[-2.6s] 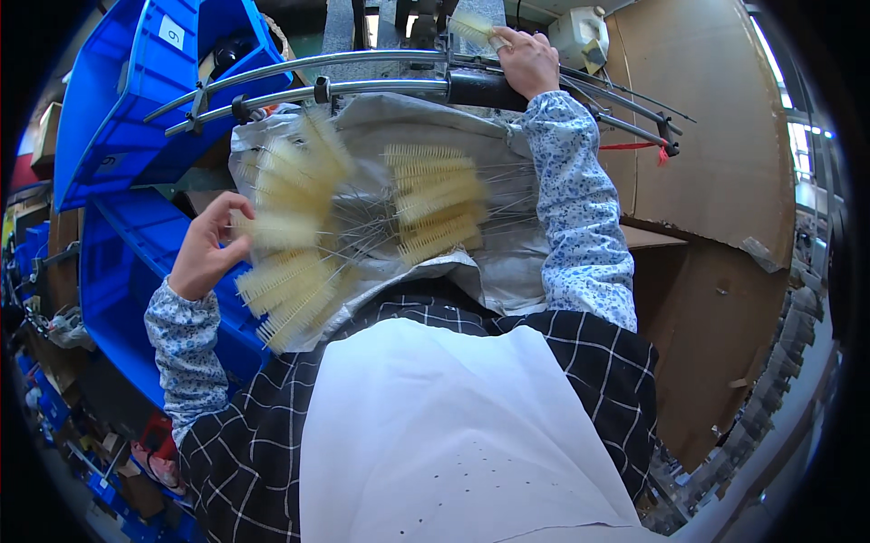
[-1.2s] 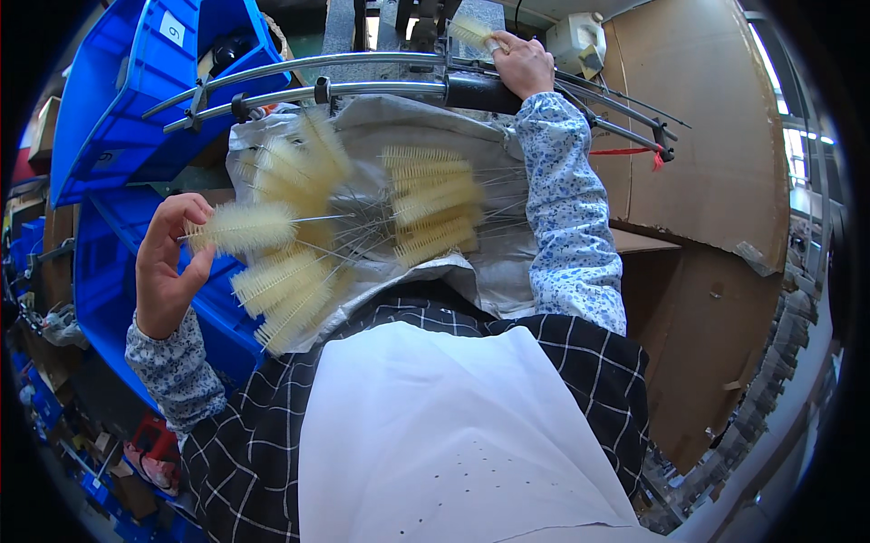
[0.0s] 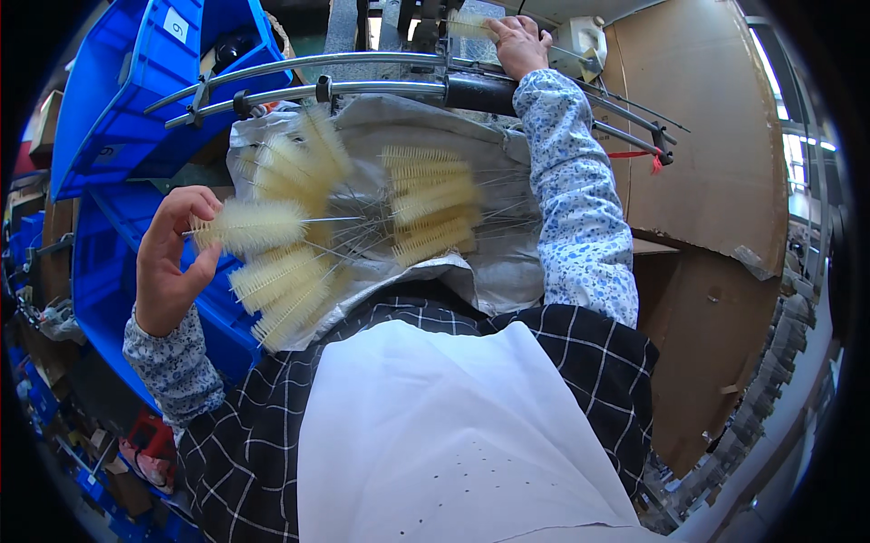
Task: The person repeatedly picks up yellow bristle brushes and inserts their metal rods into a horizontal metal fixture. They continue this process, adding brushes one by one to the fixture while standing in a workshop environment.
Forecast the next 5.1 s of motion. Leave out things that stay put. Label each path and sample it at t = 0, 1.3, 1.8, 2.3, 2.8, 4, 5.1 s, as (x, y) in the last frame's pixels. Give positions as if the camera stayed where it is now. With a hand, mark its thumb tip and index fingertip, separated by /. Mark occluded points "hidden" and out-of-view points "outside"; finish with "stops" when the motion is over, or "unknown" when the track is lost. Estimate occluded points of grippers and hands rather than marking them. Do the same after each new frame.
yellow bristle brush with wire handle: (484, 29) (463, 26) (528, 39) hidden hidden hidden hidden
yellow bristle brush with wire handle: (272, 225) (258, 203) (315, 195) (380, 134) (480, 36) (484, 30) (508, 34)
yellow bristle brush with wire handle: hidden hidden hidden hidden (275, 232) (252, 204) (285, 167)
left hand: (213, 251)/(208, 214) (179, 236)/(167, 197) (222, 194)/(229, 160) (294, 181)/(290, 134) (237, 225)/(235, 204) (180, 233)/(167, 202) (189, 185)/(189, 140)
right hand: (498, 40)/(487, 20) (493, 46)/(495, 35) (571, 58)/(564, 51) (439, 135)/(419, 109) (493, 45)/(483, 32) (514, 52)/(518, 36) (551, 41)/(550, 38)

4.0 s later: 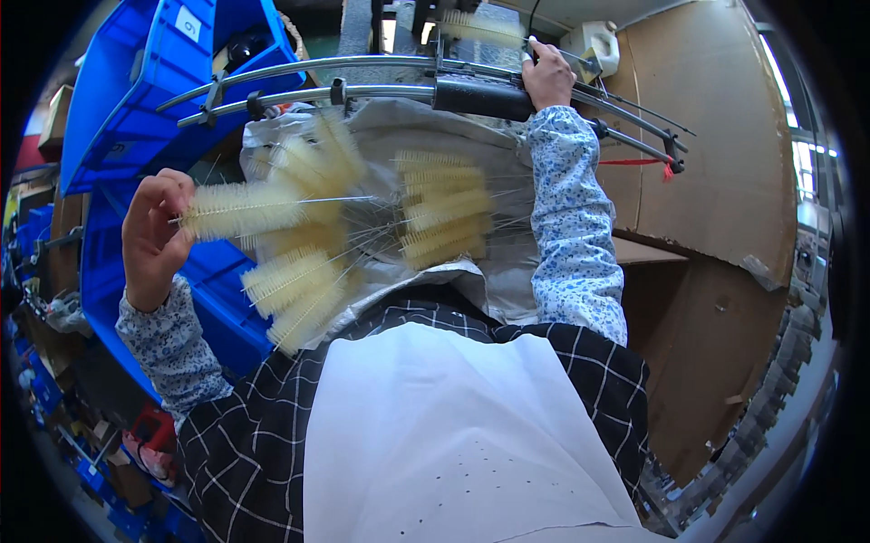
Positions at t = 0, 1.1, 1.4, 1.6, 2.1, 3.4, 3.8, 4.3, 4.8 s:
yellow bristle brush with wire handle: (498, 34) (521, 38) (504, 121) hidden hidden hidden hidden hidden hidden
yellow bristle brush with wire handle: (264, 208) (298, 172) (378, 155) (390, 161) (484, 38) (481, 31) (423, 20) (525, 45) (465, 171)
yellow bristle brush with wire handle: (295, 278) (295, 278) (295, 278) (295, 278) (295, 278) (267, 262) (284, 252) (258, 264) (351, 218)
left hand: (191, 236)/(179, 204) (201, 189)/(201, 143) (299, 144)/(312, 105) (363, 171)/(365, 116) (290, 319)/(307, 277) (157, 295)/(154, 231) (209, 267)/(201, 217) (224, 259)/(219, 223) (321, 209)/(328, 177)
right hand: (527, 57)/(532, 41) (564, 47)/(564, 43) (558, 114)/(549, 97) (423, 167)/(406, 143) (501, 49)/(491, 33) (511, 51)/(516, 38) (462, 41)/(465, 29) (565, 62)/(565, 51) (536, 145)/(522, 117)

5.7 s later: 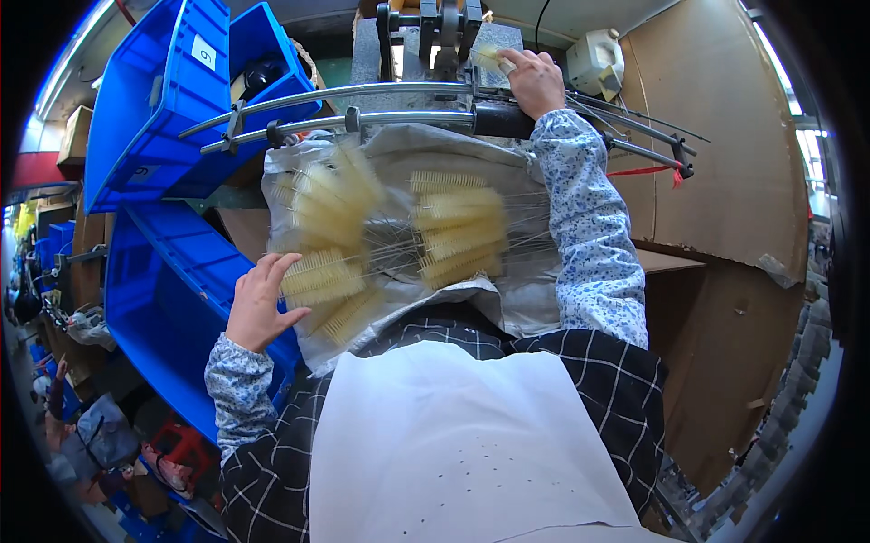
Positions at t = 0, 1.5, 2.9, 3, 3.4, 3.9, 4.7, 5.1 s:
yellow bristle brush with wire handle: (495, 61) (527, 63) (549, 54) (562, 58) hidden hidden hidden hidden
yellow bristle brush with wire handle: (324, 271) (285, 261) (320, 236) (334, 232) (455, 188) (533, 62) (538, 58) (530, 49)
yellow bristle brush with wire handle: hidden (343, 274) (343, 274) (343, 274) (344, 275) (346, 277) (375, 262) (364, 274)
left hand: (302, 310)/(297, 257) (253, 274)/(245, 245) (231, 252)/(224, 221) (238, 249)/(233, 218) (390, 214)/(384, 182) (318, 311)/(315, 265) (338, 302)/(335, 267) (335, 323)/(323, 304)
right hand: (514, 68)/(502, 52) (554, 80)/(559, 68) (597, 68)/(593, 59) (613, 79)/(604, 69) (514, 187)/(503, 146) (548, 75)/(541, 59) (551, 73)/(541, 58) (548, 63)/(537, 47)

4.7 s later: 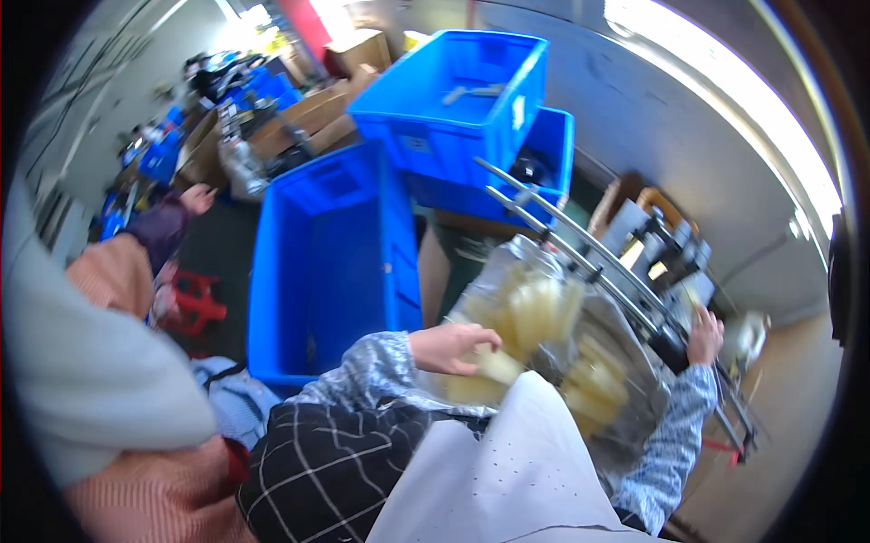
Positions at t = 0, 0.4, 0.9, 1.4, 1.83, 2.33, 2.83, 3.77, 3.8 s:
yellow bristle brush with wire handle: (696, 303) (695, 292) (701, 305) (699, 303) (679, 285) (665, 268) (709, 310) hidden hidden
yellow bristle brush with wire handle: (500, 367) (493, 367) (494, 359) (499, 355) (490, 357) (471, 354) (493, 329) (694, 308) (694, 309)
left hand: (473, 368)/(493, 347) (473, 377)/(478, 361) (472, 356)/(471, 337) (474, 351)/(472, 330) (459, 346)/(456, 322) (446, 338)/(443, 312) (446, 311)/(452, 289) (463, 337)/(472, 303) (455, 340)/(464, 310)
right hand: (698, 319)/(698, 303) (700, 309)/(700, 293) (709, 332)/(724, 316) (709, 330)/(718, 320) (688, 311)/(694, 300) (678, 297)/(678, 291) (730, 332)/(736, 323) (690, 328)/(691, 310) (695, 327)/(697, 310)

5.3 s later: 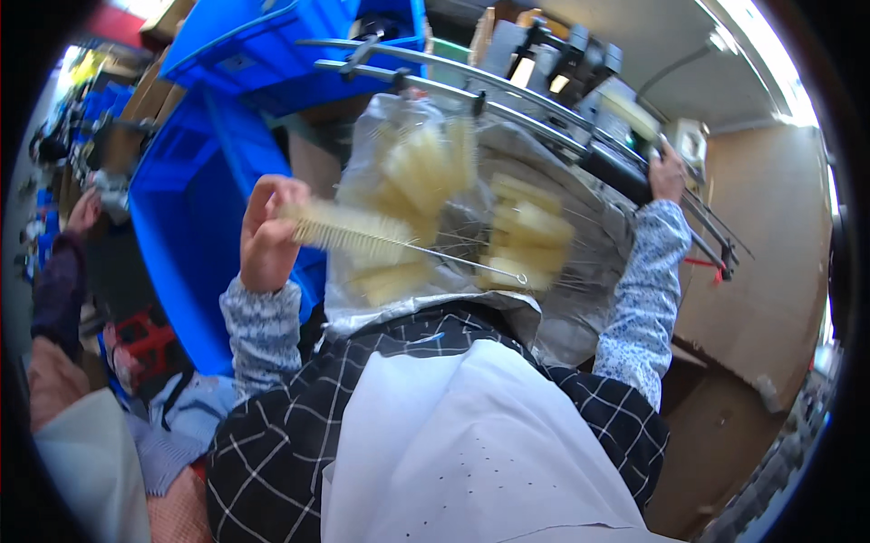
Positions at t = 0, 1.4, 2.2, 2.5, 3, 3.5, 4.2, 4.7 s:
yellow bristle brush with wire handle: (639, 122) (644, 117) (528, 265) (528, 265) hidden hidden hidden hidden
yellow bristle brush with wire handle: (378, 238) (414, 227) (323, 276) (333, 280) (473, 283) (638, 260) (640, 125) (623, 118)
left hand: (287, 228)/(286, 200) (313, 216)/(318, 179) (254, 292)/(242, 265) (280, 289)/(268, 261) (405, 330)/(402, 284) (401, 301)/(400, 266) (350, 265)/(332, 245) (358, 260)/(344, 241)
right hand: (654, 149)/(659, 135) (676, 139)/(677, 130) (606, 269)/(601, 253) (597, 255)/(590, 227) (502, 288)/(491, 255) (622, 278)/(644, 253) (654, 150)/(652, 127) (637, 140)/(634, 118)

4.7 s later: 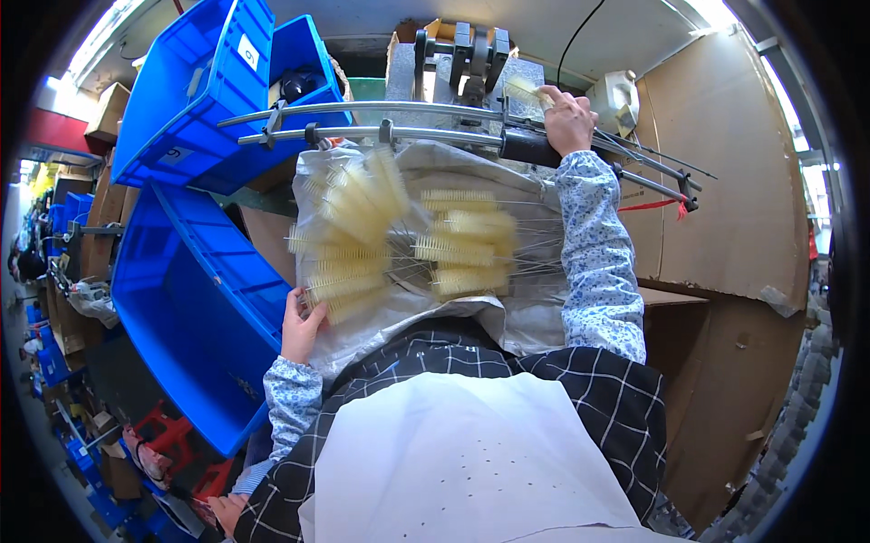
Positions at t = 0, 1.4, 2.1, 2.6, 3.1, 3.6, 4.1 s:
yellow bristle brush with wire handle: (533, 95) (502, 81) (544, 89) (588, 96) hidden hidden hidden
yellow bristle brush with wire handle: (348, 281) (269, 322) (285, 301) (304, 295) (454, 253) (554, 99) (533, 91)
left hand: (324, 303)/(310, 290) (198, 348)/(188, 325) (219, 319)/(212, 295) (257, 286)/(253, 266) (441, 274)/(426, 241) (340, 303)/(331, 275) (329, 297)/(326, 278)
right hand: (553, 111)/(543, 91) (531, 102)/(531, 90) (574, 113)/(570, 99) (624, 117)/(619, 108) (478, 258)/(467, 237) (569, 113)/(560, 98) (545, 101)/(538, 88)

